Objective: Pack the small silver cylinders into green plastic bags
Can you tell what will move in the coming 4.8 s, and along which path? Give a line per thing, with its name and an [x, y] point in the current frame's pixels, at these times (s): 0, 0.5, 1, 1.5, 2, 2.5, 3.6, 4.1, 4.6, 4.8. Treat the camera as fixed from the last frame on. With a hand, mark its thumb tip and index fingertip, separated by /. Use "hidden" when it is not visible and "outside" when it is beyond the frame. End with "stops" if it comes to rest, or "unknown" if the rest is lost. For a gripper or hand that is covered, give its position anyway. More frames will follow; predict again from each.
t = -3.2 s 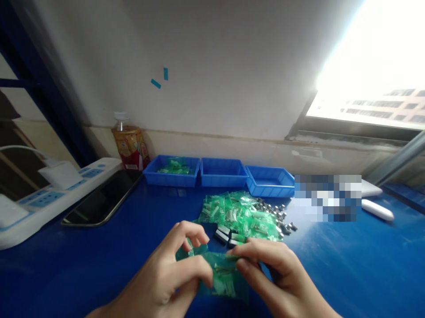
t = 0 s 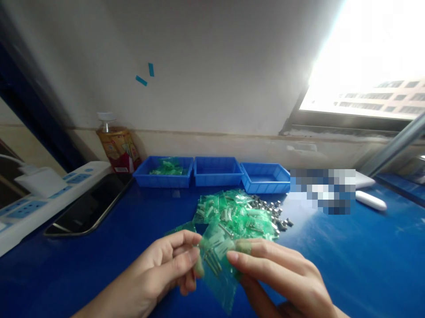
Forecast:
green plastic bag of silver cylinders: [218, 261] [183, 205] [168, 169] hidden hidden hidden hidden hidden hidden hidden
green plastic bag of silver cylinders: [181, 231] [181, 231] [181, 231] [181, 231] [183, 242] outside [217, 241] [215, 244] [216, 245] [225, 258]
left hand: [202, 246]/[206, 246] [172, 211]/[168, 199] [157, 182]/[156, 163] [183, 222]/[185, 192] [193, 247]/[191, 217] outside [203, 243]/[204, 244] [210, 253]/[220, 256] [204, 241]/[210, 242] [204, 268]/[222, 276]
right hand: [244, 272]/[225, 265] [237, 279]/[220, 259] [226, 298]/[212, 292] [221, 306]/[214, 300] outside/[213, 307] [235, 281]/outside [231, 274]/[223, 265] [232, 261]/[212, 241] [227, 275]/[212, 259] [231, 273]/[226, 281]

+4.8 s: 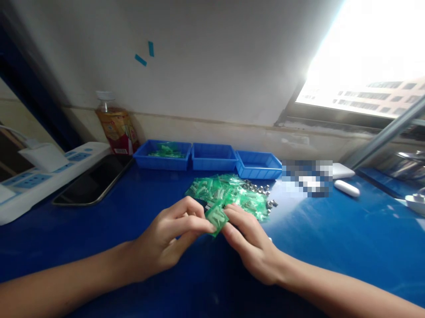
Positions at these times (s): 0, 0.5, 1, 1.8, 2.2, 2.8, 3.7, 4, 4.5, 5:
green plastic bag of silver cylinders: [216, 217] [216, 213] [202, 212] [206, 216] [205, 207] [209, 220] [215, 239] [217, 221] [168, 147] [158, 150]
left hand: [199, 227]/[214, 231] [200, 207]/[209, 225] [199, 198]/[194, 206] [197, 206]/[202, 228] [192, 202]/[192, 209] [199, 204]/[207, 230] [203, 243]/[220, 236] [204, 221]/[208, 229] [169, 157]/[172, 158] [195, 204]/[201, 185]
right hand: [221, 227]/[217, 235] [227, 220]/[210, 215] [213, 244]/[198, 222] [225, 228]/[209, 218] [221, 228]/[209, 209] [224, 227]/[208, 221] [223, 225]/[233, 247] [225, 222]/[211, 215] [216, 242]/[203, 214] [208, 260]/[198, 252]

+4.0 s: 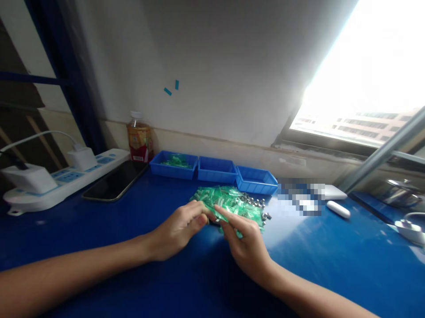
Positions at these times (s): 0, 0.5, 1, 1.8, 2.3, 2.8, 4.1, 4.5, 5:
green plastic bag of silver cylinders: [218, 218] [183, 159] [175, 160] hidden hidden hidden hidden hidden hidden
green plastic bag of silver cylinders: hidden [203, 199] [203, 199] [219, 218] [213, 231] [213, 236] [216, 231] [220, 224] [210, 228]
left hand: [208, 216]/[210, 226] [183, 166]/[185, 167] [199, 207]/[205, 193] [208, 234]/[209, 235] [214, 214]/[198, 237] [207, 260]/[200, 265] [203, 247]/[212, 249] [208, 246]/[208, 247] [215, 220]/[207, 226]
right hand: [224, 221]/[213, 214] [215, 237]/[207, 213] [209, 251]/[200, 246] [219, 226]/[226, 232] [218, 242]/[213, 251] [211, 243]/[222, 257] [213, 236]/[222, 253] [214, 232]/[225, 235] [219, 244]/[215, 243]

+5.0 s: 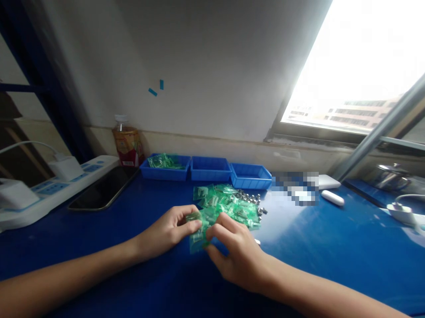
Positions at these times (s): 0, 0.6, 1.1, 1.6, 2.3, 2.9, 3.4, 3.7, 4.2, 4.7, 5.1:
green plastic bag of silver cylinders: [201, 230] [212, 215] [205, 217] [215, 225] [205, 221] [202, 215] [211, 226] [212, 220] [205, 211] [207, 220] [202, 224]
left hand: [206, 221]/[200, 228] [201, 250]/[207, 242] [200, 213]/[197, 226] [198, 237]/[215, 230] [198, 226]/[199, 226] [193, 201]/[195, 229] [196, 239]/[207, 242] [202, 239]/[212, 231] [199, 216]/[199, 218] [201, 236]/[204, 233] [200, 212]/[193, 226]
right hand: [211, 244]/[207, 244] [216, 220]/[223, 235] [221, 225]/[202, 214] [221, 210]/[230, 232] [214, 225]/[211, 239] [219, 230]/[206, 222] [215, 221]/[226, 242] [221, 222]/[212, 225] [215, 229]/[206, 228] [215, 228]/[205, 224] [217, 232]/[200, 225]

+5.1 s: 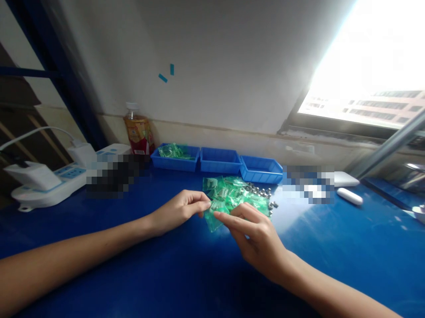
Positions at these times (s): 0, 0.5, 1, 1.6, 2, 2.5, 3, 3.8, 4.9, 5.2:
green plastic bag of silver cylinders: [216, 215] [193, 150] [177, 152] hidden hidden hidden hidden hidden hidden hidden
green plastic bag of silver cylinders: [211, 185] [211, 185] [211, 185] [211, 185] [211, 185] [206, 174] [236, 207] [230, 199] [237, 209] [234, 208]
left hand: [212, 202]/[206, 215] [190, 156]/[184, 151] [211, 178]/[213, 167] [218, 187]/[217, 175] [216, 188]/[214, 171] [213, 178]/[209, 173] [230, 217]/[235, 212] [223, 192]/[225, 191] [226, 212]/[231, 212] [229, 216]/[233, 216]
right hand: [231, 223]/[213, 215] [228, 230]/[223, 234] [227, 230]/[223, 233] [224, 235]/[223, 240] [220, 241]/[220, 243] [221, 233]/[217, 228] [243, 195]/[242, 212] [239, 198]/[234, 202] [242, 199]/[237, 211] [236, 204]/[242, 217]

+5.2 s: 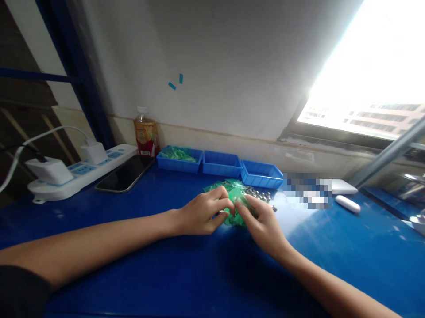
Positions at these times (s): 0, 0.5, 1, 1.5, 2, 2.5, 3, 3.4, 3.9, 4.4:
green plastic bag of silver cylinders: [234, 205] [226, 202] [226, 184] [228, 207] [232, 198] [222, 200] [218, 203] [209, 205] [210, 212] [209, 212]
left hand: [229, 214]/[233, 215] [223, 186]/[216, 207] [217, 180]/[217, 181] [214, 207]/[223, 209] [227, 201]/[227, 200] [219, 194]/[215, 197] [201, 207]/[203, 213] [201, 194]/[203, 216] [207, 214]/[204, 207] [205, 210]/[201, 203]
right hand: [236, 203]/[242, 216] [240, 208]/[221, 197] [234, 206]/[229, 204] [235, 206]/[236, 214] [239, 203]/[234, 199] [226, 214]/[221, 209] [217, 202]/[221, 208] [217, 212]/[211, 205] [221, 213]/[212, 199] [212, 214]/[213, 205]

